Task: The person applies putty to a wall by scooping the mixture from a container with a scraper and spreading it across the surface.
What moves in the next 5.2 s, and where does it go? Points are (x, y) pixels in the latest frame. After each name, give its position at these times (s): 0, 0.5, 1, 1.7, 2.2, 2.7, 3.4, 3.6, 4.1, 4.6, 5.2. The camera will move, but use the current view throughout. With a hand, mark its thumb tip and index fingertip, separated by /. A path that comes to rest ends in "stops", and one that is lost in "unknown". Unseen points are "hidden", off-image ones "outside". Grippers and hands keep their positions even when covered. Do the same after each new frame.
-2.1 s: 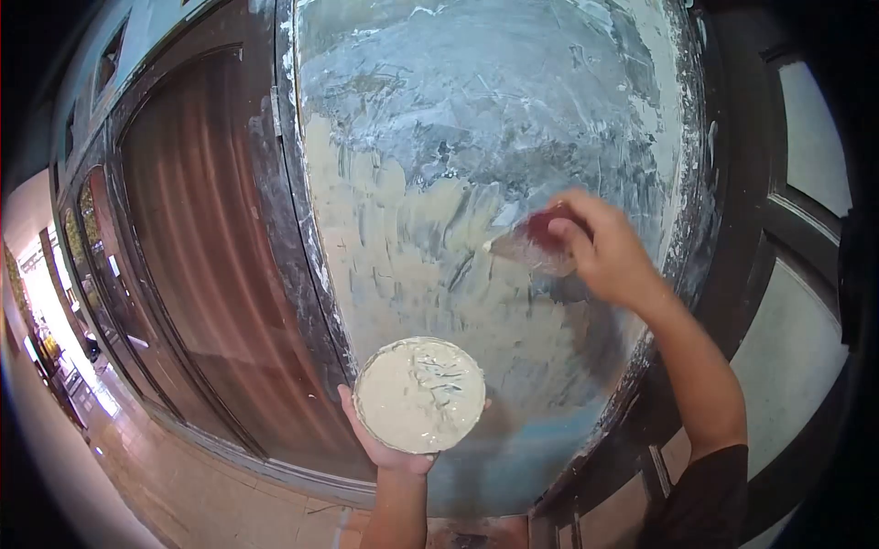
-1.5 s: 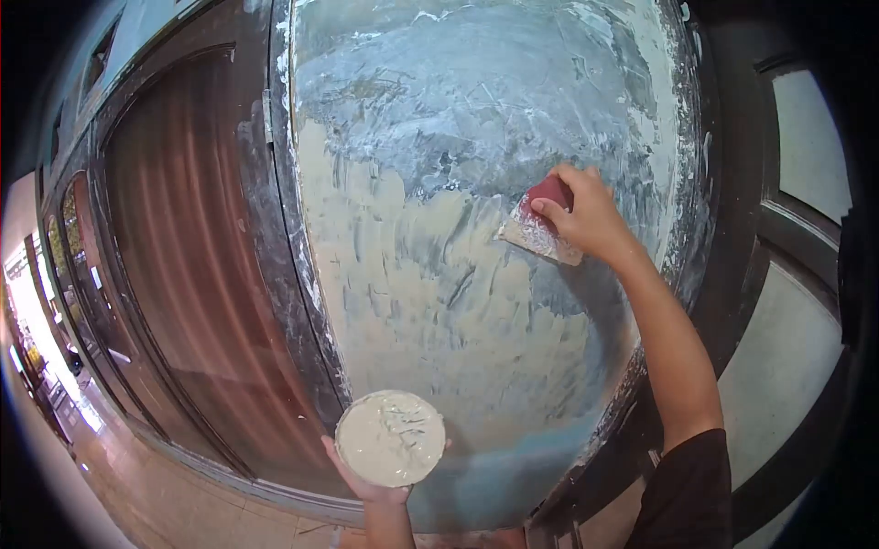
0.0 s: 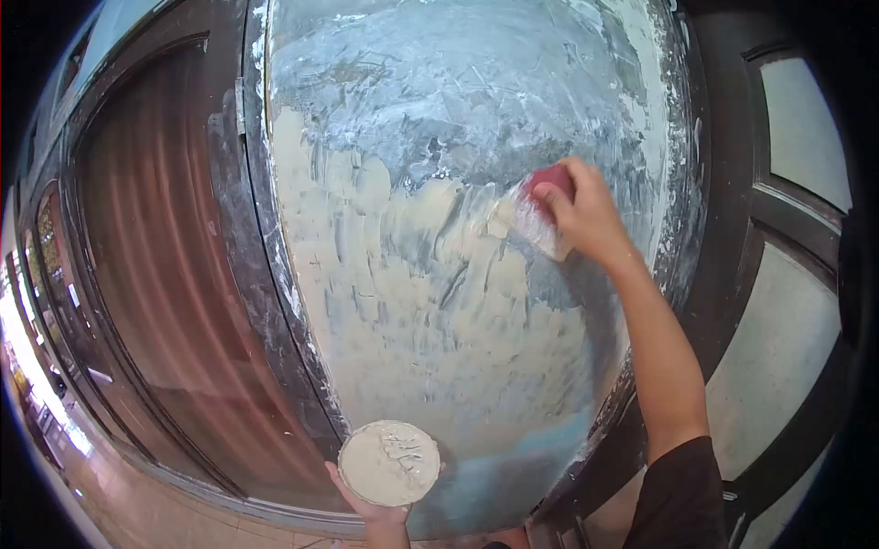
round putty container: (389, 463) (389, 463) (385, 470) (398, 466) (397, 471) (402, 467) (381, 473) (381, 474) (396, 472) (406, 473) (412, 474)
red plastic scraper: (540, 211) (537, 221) (549, 218) (481, 430) (478, 435) (482, 454) (468, 428) (463, 433) (461, 436) (479, 432) (562, 252)
left hand: (325, 468)/(370, 429) (326, 464)/(373, 428) (319, 474)/(366, 433) (323, 462)/(376, 426) (323, 467)/(367, 432) (330, 466)/(374, 430) (309, 476)/(349, 440) (308, 476)/(348, 440) (321, 481)/(355, 445) (335, 472)/(386, 438) (344, 471)/(399, 435)
right hand: (539, 189)/(556, 173) (533, 202)/(551, 181) (554, 196)/(558, 186) (504, 459)/(492, 447) (504, 464)/(489, 447) (478, 438)/(481, 427) (488, 462)/(466, 453) (483, 471)/(462, 460) (483, 471)/(461, 463) (504, 435)/(490, 428) (574, 231)/(577, 216)

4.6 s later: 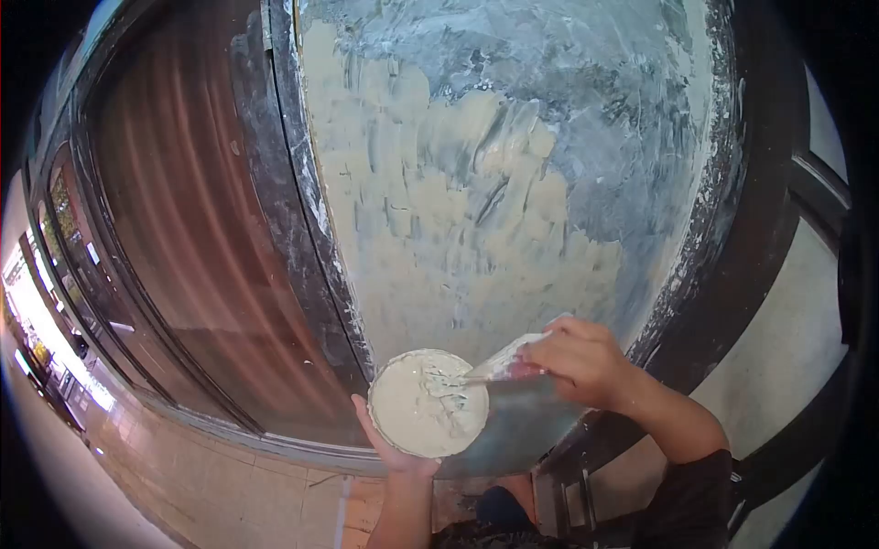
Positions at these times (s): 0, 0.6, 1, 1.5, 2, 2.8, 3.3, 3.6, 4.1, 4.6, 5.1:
round putty container: (429, 404) (435, 405) (424, 404) (424, 398) (424, 398) (424, 407) (424, 409) (424, 414) (444, 411) (465, 421) (485, 446)
red plastic scraper: (511, 361) (604, 180) (599, 175) (590, 177) (600, 160) (593, 170) (583, 182) (597, 168) (551, 339) (564, 344) (559, 359)
left hand: (355, 400)/(411, 364) (364, 400)/(424, 362) (353, 400)/(412, 363) (354, 394)/(413, 358) (354, 394)/(411, 356) (352, 403)/(412, 364) (353, 408)/(412, 370) (353, 410)/(409, 372) (370, 403)/(434, 367) (392, 412)/(458, 375) (418, 445)/(477, 406)
right hand: (536, 366)/(523, 357) (618, 160)/(621, 146) (611, 156)/(619, 138) (604, 159)/(610, 140) (613, 142)/(621, 124) (606, 151)/(614, 135) (595, 168)/(601, 146) (613, 148)/(622, 130) (547, 307)/(540, 296) (551, 329)/(546, 322) (567, 349)/(565, 338)

